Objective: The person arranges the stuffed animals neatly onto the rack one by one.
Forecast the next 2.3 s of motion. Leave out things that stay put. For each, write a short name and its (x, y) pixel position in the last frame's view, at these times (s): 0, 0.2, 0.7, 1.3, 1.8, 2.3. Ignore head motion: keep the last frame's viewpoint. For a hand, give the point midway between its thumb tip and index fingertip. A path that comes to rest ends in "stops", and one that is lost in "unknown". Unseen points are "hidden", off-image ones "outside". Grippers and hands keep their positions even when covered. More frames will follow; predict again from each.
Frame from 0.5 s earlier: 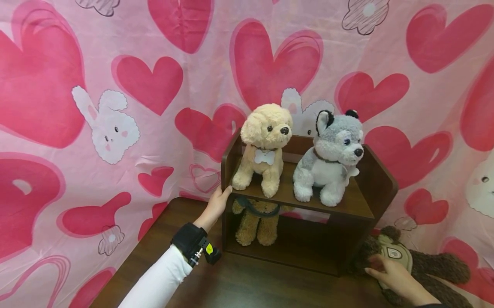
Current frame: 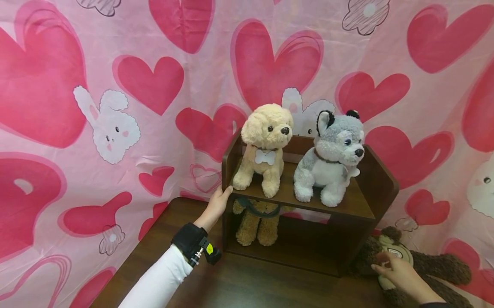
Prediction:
right hand: (375, 264) (379, 261) (384, 258) (385, 254) (388, 255) (390, 256)

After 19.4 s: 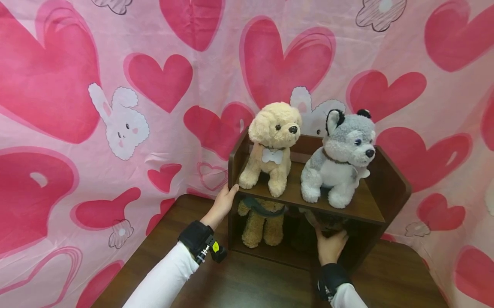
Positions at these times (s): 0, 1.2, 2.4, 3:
left hand: (233, 183) (233, 182) (234, 183) (227, 203)
right hand: (330, 229) (326, 250) (342, 272) (354, 274)

